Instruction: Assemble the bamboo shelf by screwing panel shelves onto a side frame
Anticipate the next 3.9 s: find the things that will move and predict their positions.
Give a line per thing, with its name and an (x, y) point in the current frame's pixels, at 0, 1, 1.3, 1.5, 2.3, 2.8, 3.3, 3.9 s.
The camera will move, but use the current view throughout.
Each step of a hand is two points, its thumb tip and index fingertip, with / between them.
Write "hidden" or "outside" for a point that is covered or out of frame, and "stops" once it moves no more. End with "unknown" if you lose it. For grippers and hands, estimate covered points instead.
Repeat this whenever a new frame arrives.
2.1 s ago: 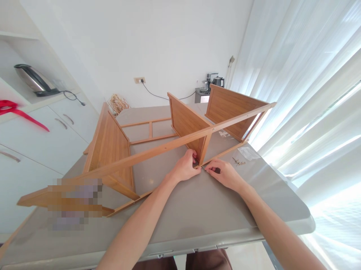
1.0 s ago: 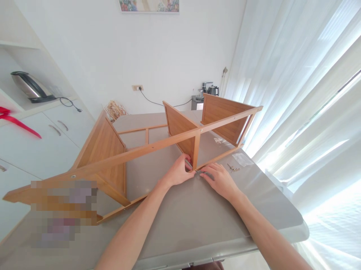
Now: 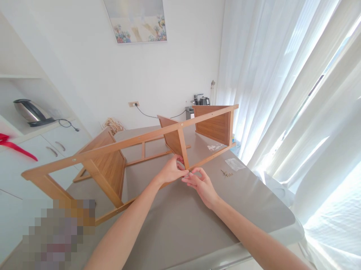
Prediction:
left hand: (188, 172)/(185, 162) (189, 170)/(184, 164) (188, 172)/(184, 165) (187, 170)/(183, 165) (187, 170)/(183, 164) (187, 171)/(183, 165) (187, 171)/(183, 165) (183, 176)/(180, 169)
right hand: (192, 172)/(194, 174) (192, 171)/(196, 163) (190, 176)/(192, 175) (192, 176)/(191, 178) (188, 174)/(191, 178) (188, 179)/(188, 178) (197, 173)/(198, 174) (205, 167)/(203, 169)

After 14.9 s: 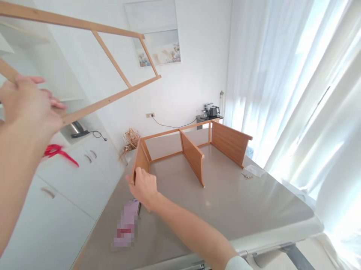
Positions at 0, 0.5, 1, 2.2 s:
bamboo shelf assembly with three panels: (192, 156) (203, 158) stops
right hand: (128, 177)/(137, 177) (240, 163)/(239, 165) outside/(344, 136) unknown

